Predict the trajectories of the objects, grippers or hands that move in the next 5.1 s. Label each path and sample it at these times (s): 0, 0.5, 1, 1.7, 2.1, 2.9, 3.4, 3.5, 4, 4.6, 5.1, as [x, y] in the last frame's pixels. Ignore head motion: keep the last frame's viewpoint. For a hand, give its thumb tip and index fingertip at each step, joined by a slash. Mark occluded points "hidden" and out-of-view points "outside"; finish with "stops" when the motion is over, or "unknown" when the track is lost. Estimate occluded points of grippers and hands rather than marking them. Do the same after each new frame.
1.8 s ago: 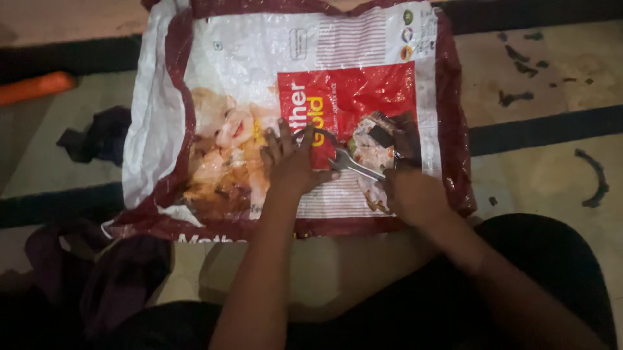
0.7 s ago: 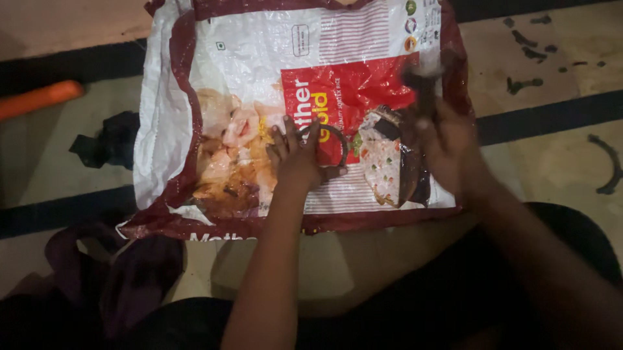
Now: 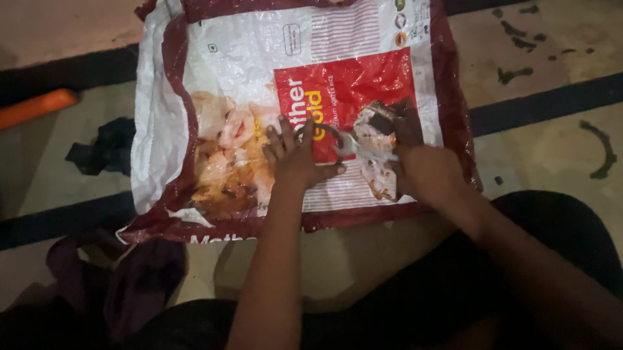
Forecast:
silver open-end wrench: [382, 154] [382, 147] [397, 112] [378, 150] [393, 136] [397, 112] [385, 129] [371, 165] [373, 155] [381, 139] [400, 121]
right hand: [392, 162]/[398, 153] [390, 162]/[397, 153] [396, 142]/[404, 134] [384, 163]/[390, 152] [389, 163]/[387, 153] [401, 146]/[404, 136] [391, 158]/[393, 139] [380, 180]/[383, 170] [385, 168]/[389, 163] [394, 151]/[404, 148] [411, 155]/[409, 136]

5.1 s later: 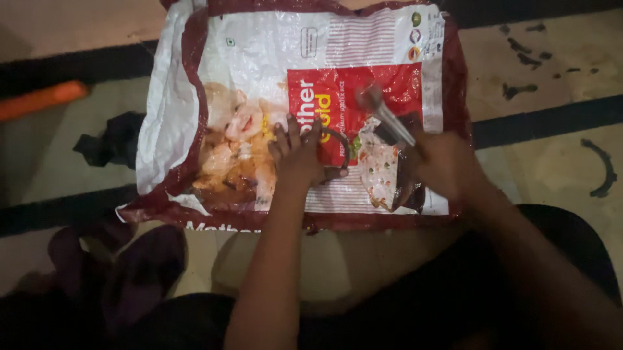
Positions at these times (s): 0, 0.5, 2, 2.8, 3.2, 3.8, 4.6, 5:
silver open-end wrench: [401, 131] [399, 127] [436, 123] [390, 139] [420, 107] [392, 127] [427, 99] [373, 121]
black ring-shaped part: [326, 150] [328, 147] [325, 149] [327, 148] [322, 150] [324, 129] [340, 104] [338, 103]
left hand: [345, 176]/[316, 117] [348, 173]/[318, 114] [343, 174]/[314, 116] [345, 171]/[312, 114] [335, 183]/[329, 125] [318, 105]/[316, 99] [340, 103]/[333, 106] [335, 106]/[333, 105]
right hand: [411, 165]/[409, 147] [405, 159]/[413, 154] [400, 155]/[398, 153] [394, 159]/[402, 157] [416, 127]/[412, 125] [394, 152]/[390, 131] [425, 119]/[420, 114] [383, 145]/[384, 132]

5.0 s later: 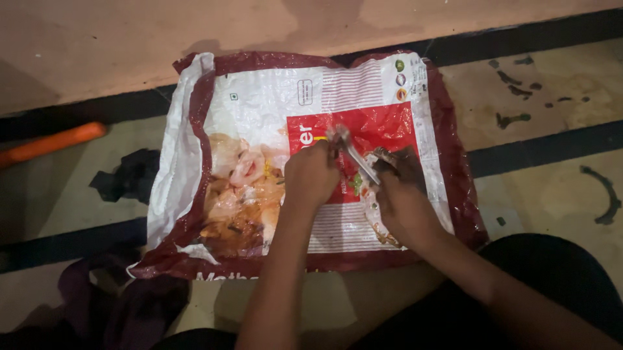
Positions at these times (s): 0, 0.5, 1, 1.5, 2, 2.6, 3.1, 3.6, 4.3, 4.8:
silver open-end wrench: [366, 169] [367, 183] [374, 177] [397, 136] [391, 148] [384, 163] [455, 122] [399, 141] [389, 157] [398, 139]
black ring-shaped part: [333, 155] [330, 151] [334, 155] [338, 150] [339, 151] [336, 146] [333, 141] [344, 151] [345, 153] [349, 135]
left hand: [330, 157]/[328, 157] [336, 159]/[325, 156] [332, 157]/[327, 158] [335, 161]/[331, 156] [338, 167]/[331, 157] [337, 170]/[335, 163] [330, 124]/[329, 141] [343, 142]/[339, 154] [340, 138]/[338, 148] [346, 129]/[340, 138]
right hand: [377, 191]/[377, 179] [385, 203]/[385, 197] [389, 191]/[392, 189] [403, 173]/[403, 171] [400, 187]/[399, 153] [394, 185]/[394, 190] [454, 136]/[443, 144] [400, 167]/[400, 156] [396, 181]/[395, 181] [399, 161]/[396, 166]

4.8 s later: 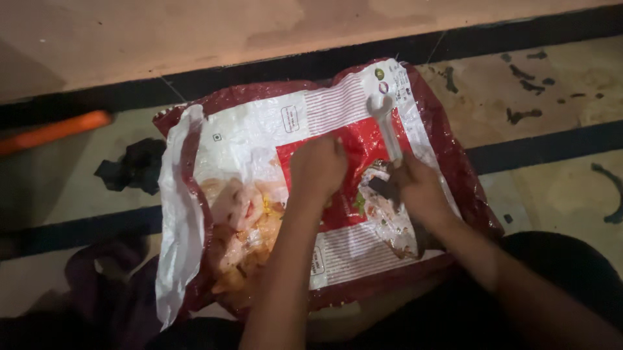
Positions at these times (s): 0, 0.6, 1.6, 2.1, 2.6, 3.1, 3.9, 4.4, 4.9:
silver open-end wrench: [392, 148] [391, 135] [387, 146] [373, 164] [381, 163] [414, 130] [369, 184] [358, 179] [396, 150]
black ring-shaped part: [341, 149] [337, 155] [340, 154] [341, 161] [342, 163] [346, 154] [349, 158] [341, 159] [334, 161]
left hand: [338, 144]/[332, 153] [352, 151]/[342, 163] [333, 131]/[334, 162] [335, 140]/[333, 162] [338, 141]/[337, 166] [340, 135]/[342, 158] [351, 150]/[342, 171] [348, 153]/[341, 165] [333, 139]/[326, 162]
right hand: [395, 170]/[392, 175] [394, 155]/[393, 168] [391, 162]/[391, 168] [388, 184]/[389, 182] [386, 183]/[382, 176] [419, 146]/[409, 155] [375, 198]/[374, 195] [375, 178]/[368, 183] [393, 170]/[390, 177]

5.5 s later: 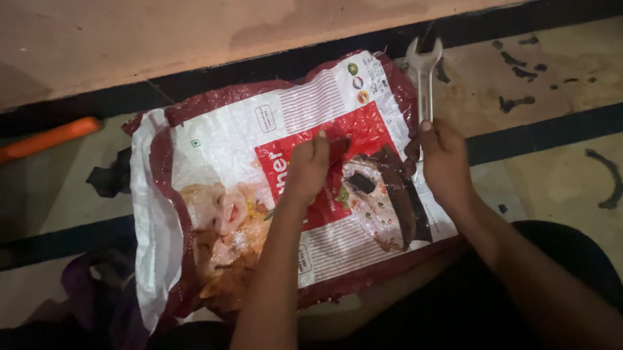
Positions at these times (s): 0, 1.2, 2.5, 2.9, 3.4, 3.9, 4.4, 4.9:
silver open-end wrench: [425, 112] [384, 149] [403, 154] [397, 164] [397, 158] [370, 147] [403, 110] [434, 84]
black ring-shaped part: [336, 151] [343, 156] [279, 128] [307, 144] [333, 153] [332, 156] [339, 159] [333, 153]
left hand: [322, 132]/[327, 162] [336, 137]/[335, 162] [255, 104]/[277, 136] [289, 112]/[302, 147] [326, 131]/[328, 152] [324, 131]/[339, 147] [332, 138]/[333, 160] [322, 128]/[341, 143]
right hand: [426, 122]/[414, 137] [393, 171]/[389, 170] [412, 172]/[415, 176] [407, 179]/[413, 184] [401, 173]/[410, 178] [384, 172]/[381, 165] [402, 144]/[400, 150] [423, 126]/[412, 132]

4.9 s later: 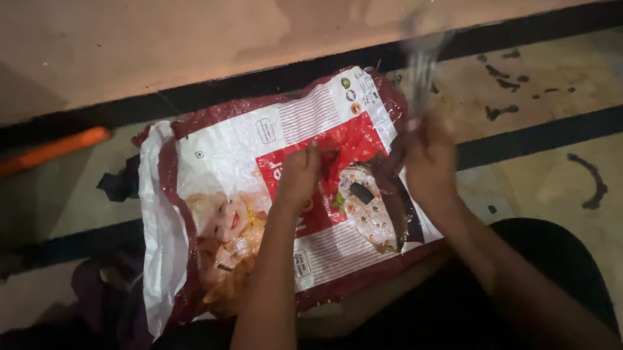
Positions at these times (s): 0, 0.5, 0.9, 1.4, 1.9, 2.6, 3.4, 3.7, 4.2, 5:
silver open-end wrench: [419, 97] [419, 123] [424, 124] [359, 204] [437, 125] [393, 154] [363, 173] [383, 177] [374, 182] [421, 136]
black ring-shaped part: [326, 161] [331, 165] [338, 165] [339, 176] [300, 140] [314, 148] [333, 168] [341, 169] [345, 177] [309, 169]
left hand: [315, 138]/[334, 152] [325, 143]/[330, 168] [335, 142]/[337, 163] [339, 153]/[329, 170] [280, 118]/[293, 147] [294, 126]/[302, 155] [327, 150]/[335, 171] [331, 149]/[332, 170] [339, 151]/[335, 166] [302, 151]/[313, 168]
right hand: [409, 137]/[399, 142] [394, 148]/[388, 160] [398, 157]/[394, 160] [355, 210]/[357, 208] [431, 143]/[421, 155] [397, 166]/[404, 171] [371, 185]/[372, 187] [385, 198]/[378, 181] [383, 198]/[384, 193] [418, 151]/[417, 166]

